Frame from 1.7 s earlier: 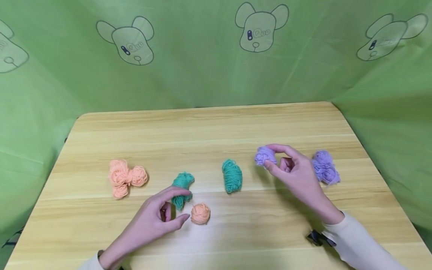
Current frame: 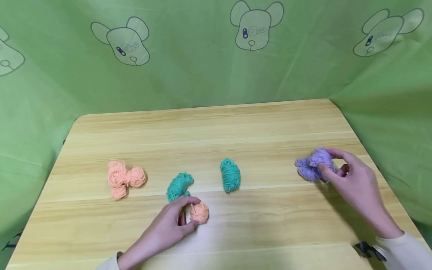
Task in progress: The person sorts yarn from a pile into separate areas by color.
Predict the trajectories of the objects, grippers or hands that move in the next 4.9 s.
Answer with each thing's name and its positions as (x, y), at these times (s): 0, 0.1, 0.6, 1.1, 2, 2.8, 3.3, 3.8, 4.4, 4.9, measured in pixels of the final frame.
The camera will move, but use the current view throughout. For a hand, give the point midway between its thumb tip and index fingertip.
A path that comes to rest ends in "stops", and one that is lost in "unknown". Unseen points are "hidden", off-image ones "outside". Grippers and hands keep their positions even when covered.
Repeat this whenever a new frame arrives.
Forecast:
peach yarn ball: (199, 213) (199, 213) (200, 215) (200, 215) (196, 207) (184, 194) (175, 186) (163, 184) (154, 184) (147, 186)
left hand: (210, 211) (210, 211) (209, 214) (210, 215) (205, 206) (194, 194) (185, 186) (174, 184) (164, 185) (158, 187)
right hand: (331, 158) (333, 159) (332, 161) (329, 161) (323, 160) (320, 156) (313, 154) (301, 151) (276, 157) (260, 165)

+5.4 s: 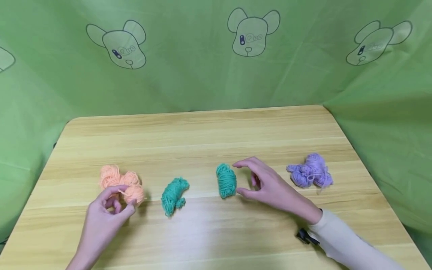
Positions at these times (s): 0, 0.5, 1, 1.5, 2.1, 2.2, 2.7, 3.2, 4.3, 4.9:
peach yarn ball: (134, 195) (127, 198) (124, 201) (121, 203) stops
neatly wound teal yarn skein: (226, 181) (226, 181) (226, 181) (225, 181) (225, 182) (225, 182) (226, 182) (227, 182) (227, 154) (225, 142)
left hand: (145, 195) (139, 199) (136, 202) (132, 203) (131, 202) (131, 202) (136, 196) (153, 193) (180, 193) (182, 199)
right hand: (245, 178) (239, 181) (238, 181) (236, 182) (237, 181) (238, 181) (239, 182) (242, 182) (243, 155) (241, 144)

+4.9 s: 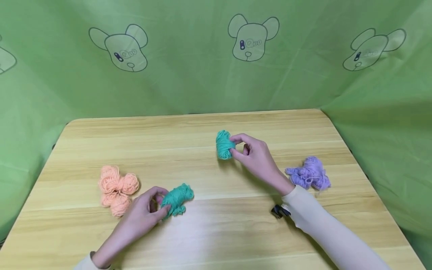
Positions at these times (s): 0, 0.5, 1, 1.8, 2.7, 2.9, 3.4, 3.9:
neatly wound teal yarn skein: (225, 145) (221, 137) stops
loosely wound teal yarn skein: (177, 199) (178, 202) (179, 203) (177, 202) (175, 184) (175, 177) (177, 164) (189, 151)
left hand: (181, 201) (179, 207) (180, 208) (177, 207) (178, 194) (179, 188) (183, 174) (194, 160)
right hand: (240, 146) (237, 137) (236, 134) (235, 134) (237, 143) (236, 154) (241, 170) (251, 180)

